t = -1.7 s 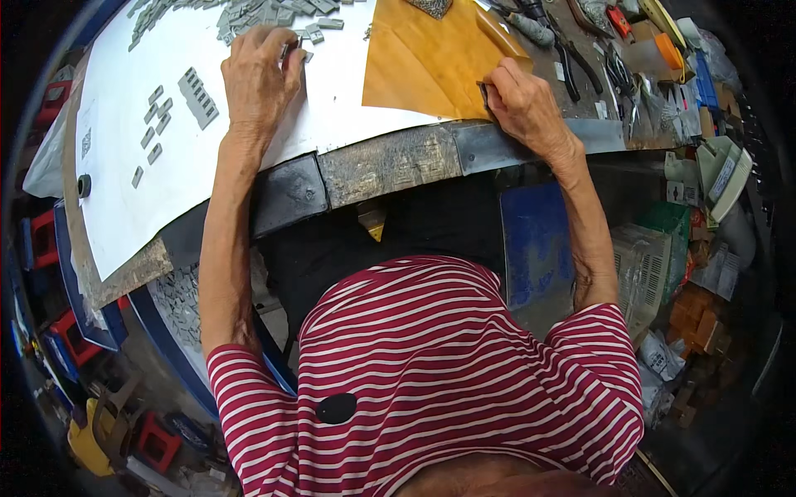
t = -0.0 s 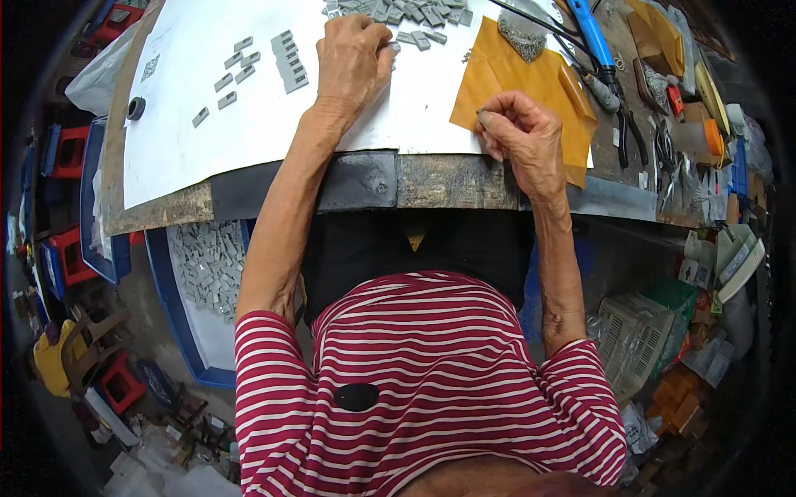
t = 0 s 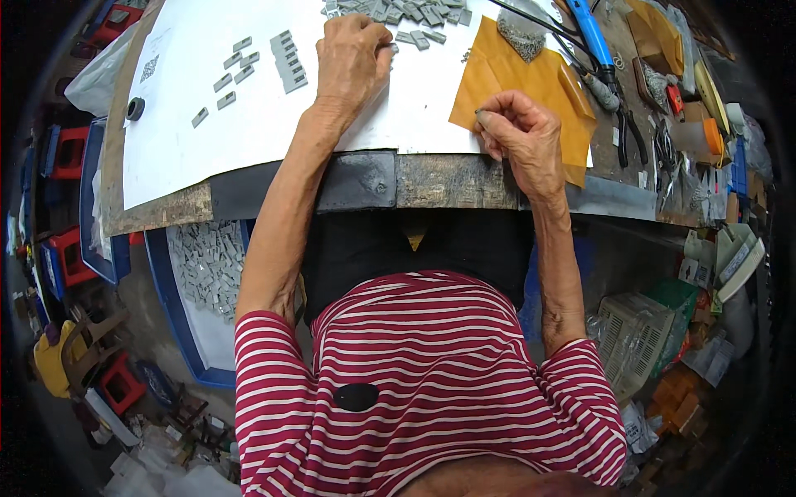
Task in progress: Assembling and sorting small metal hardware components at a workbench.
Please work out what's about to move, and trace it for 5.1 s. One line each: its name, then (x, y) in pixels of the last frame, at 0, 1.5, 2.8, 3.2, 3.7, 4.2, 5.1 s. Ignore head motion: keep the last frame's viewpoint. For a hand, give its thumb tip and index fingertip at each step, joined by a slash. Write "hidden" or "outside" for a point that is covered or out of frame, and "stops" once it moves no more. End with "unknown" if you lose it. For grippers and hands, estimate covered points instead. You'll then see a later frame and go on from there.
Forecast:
tiny metal clip: (479, 113) (446, 113) (443, 112) hidden hidden hidden hidden
left hand: (386, 50)/(385, 38) (427, 101)/(442, 91) (436, 106)/(442, 94) (443, 123)/(445, 104) (439, 120)/(438, 100) (437, 125)/(436, 108) (431, 120)/(435, 104)
right hand: (482, 115)/(481, 115) (453, 120)/(454, 108) (448, 114)/(447, 114) (456, 110)/(453, 110) (461, 107)/(449, 104) (458, 110)/(450, 106) (452, 109)/(447, 109)

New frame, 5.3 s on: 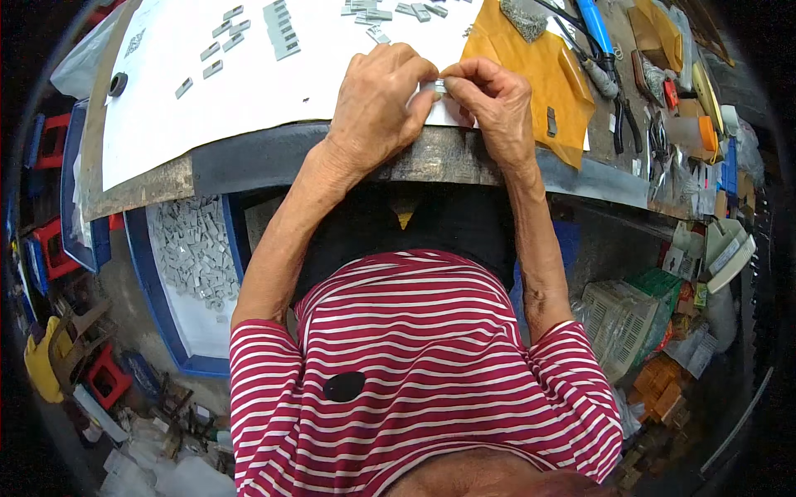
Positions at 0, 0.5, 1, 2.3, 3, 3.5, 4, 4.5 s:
small grey rectangular housing: (433, 87) (366, 66) (253, 66) (255, 42) stops
small grey rectangular housing: hidden hidden hidden hidden hidden hidden (421, 38) (417, 54)
left hand: (425, 92)/(431, 75) (361, 71)/(359, 58) (257, 68)/(248, 59) (256, 40)/(254, 26) (367, 38)/(383, 34) (372, 37)/(382, 29) (419, 40)/(420, 30) (417, 42)/(426, 34)
right hand: (452, 81)/(444, 79) (462, 74)/(450, 75) (459, 76)/(447, 78) (469, 83)/(457, 84) (500, 131)/(489, 126) (569, 117)/(567, 110) (554, 115)/(557, 108) (554, 110)/(558, 106)

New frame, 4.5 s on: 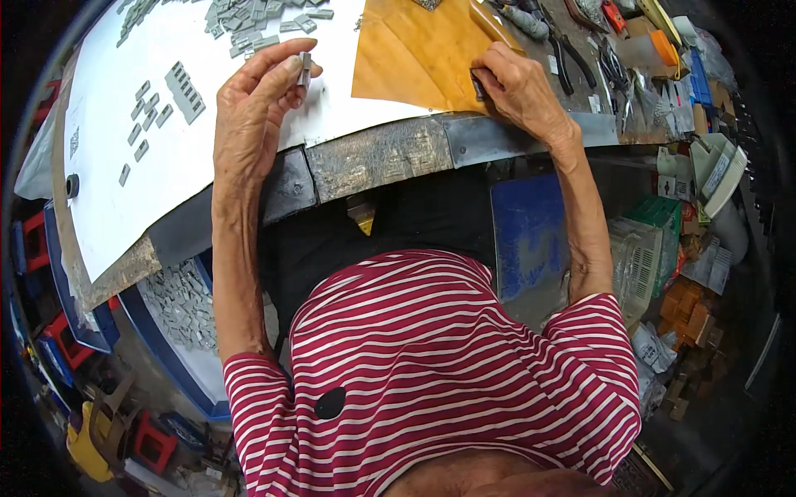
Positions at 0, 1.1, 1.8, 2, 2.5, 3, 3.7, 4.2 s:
small grey rectangular housing: (303, 71) (312, 77) (328, 77) (329, 78) (311, 77) (307, 70) (320, 75) (313, 75)
tiny metal clip: hidden hidden (487, 54) (483, 50) (401, 51) (349, 72) (350, 77) hidden
left hand: (296, 61)/(308, 46) (299, 71)/(309, 55) (318, 78)/(324, 62) (322, 83)/(327, 66) stops
right hand: (480, 70)/(483, 65) (484, 63)/(484, 58) (490, 54)/(490, 62) (489, 45)/(482, 51) (402, 45)/(403, 50) (356, 64)/(355, 65) (354, 76)/(357, 69) (347, 74)/(346, 72)

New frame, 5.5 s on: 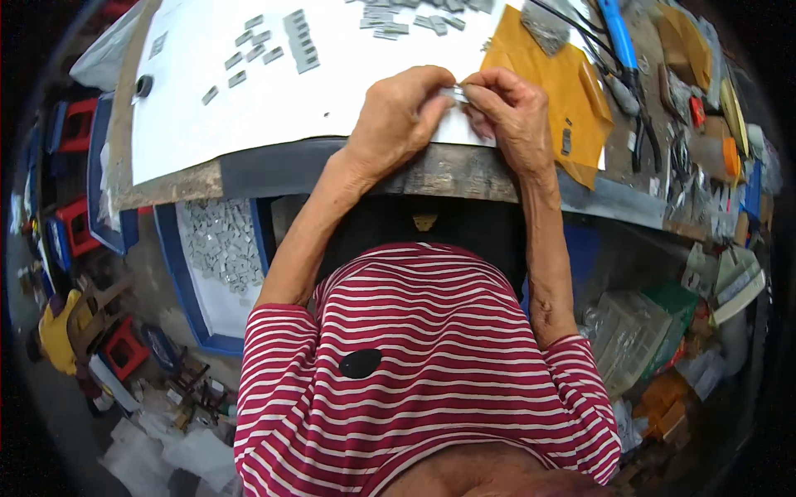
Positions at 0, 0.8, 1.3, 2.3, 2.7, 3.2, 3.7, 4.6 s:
small grey rectangular housing: (455, 94) (274, 73) stops
small grey rectangular housing: hidden hidden hidden (389, 26) (436, 47) (438, 69) (436, 85) (453, 88)
tiny metal clip: hidden hidden hidden (569, 124) (568, 124) (581, 118) (585, 108) (472, 95)
left hand: (449, 100)/(452, 82) (272, 81)/(266, 74) (311, 52)/(314, 39) (411, 25)/(410, 15) (437, 50)/(438, 36) (439, 60)/(442, 50) (437, 74)/(441, 64) (443, 80)/(447, 72)

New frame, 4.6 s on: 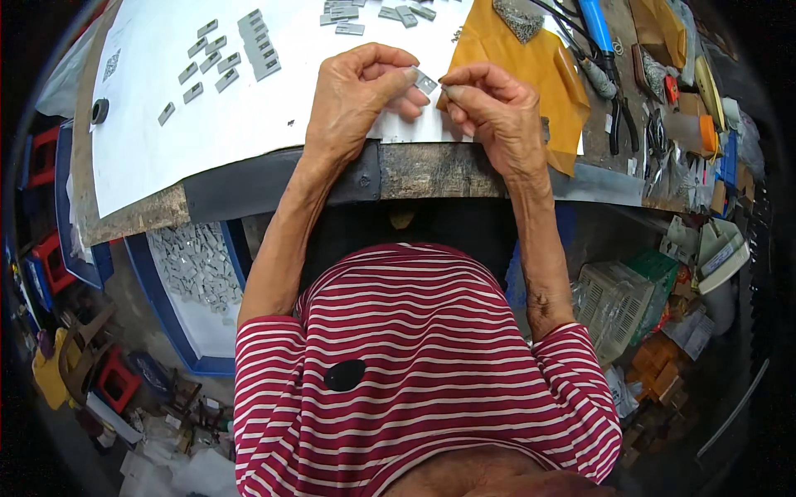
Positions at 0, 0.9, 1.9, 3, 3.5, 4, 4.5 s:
small grey rectangular housing: (423, 82) (429, 88) (443, 83) (202, 118) (203, 107) stops
left hand: (413, 74)/(415, 65) (418, 81)/(421, 71) (435, 93)/(433, 74) (210, 120)/(204, 114) (196, 119)/(190, 110) (196, 120)/(191, 109) (184, 120)/(178, 105)
right hand: (454, 90)/(447, 80) (444, 89)/(439, 84) (463, 78)/(452, 74) (466, 76)/(453, 72) (544, 100)/(533, 92) (557, 121)/(554, 116) (551, 129)/(553, 125)

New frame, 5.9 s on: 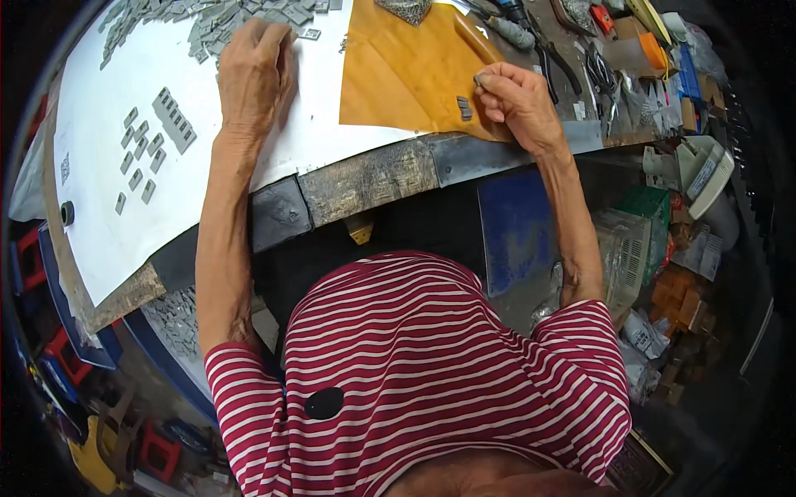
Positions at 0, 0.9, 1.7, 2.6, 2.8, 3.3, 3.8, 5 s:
small grey rectangular housing: hidden (318, 76) (328, 83) (322, 74) (330, 79) (334, 81) (333, 83) (334, 90)
tiny metal clip: (478, 80) (357, 74) (339, 78) (345, 76) (346, 75) (343, 78) hidden hidden
left hand: (289, 39)/(288, 31) (309, 68)/(315, 68) (320, 73)/(329, 72) (316, 81)/(326, 71) (321, 82)/(330, 75) (325, 81)/(332, 69) (325, 84)/(334, 71) (331, 97)/(330, 77)
right hand: (482, 77)/(477, 83) (368, 67)/(360, 72) (347, 75)/(344, 73) unknown

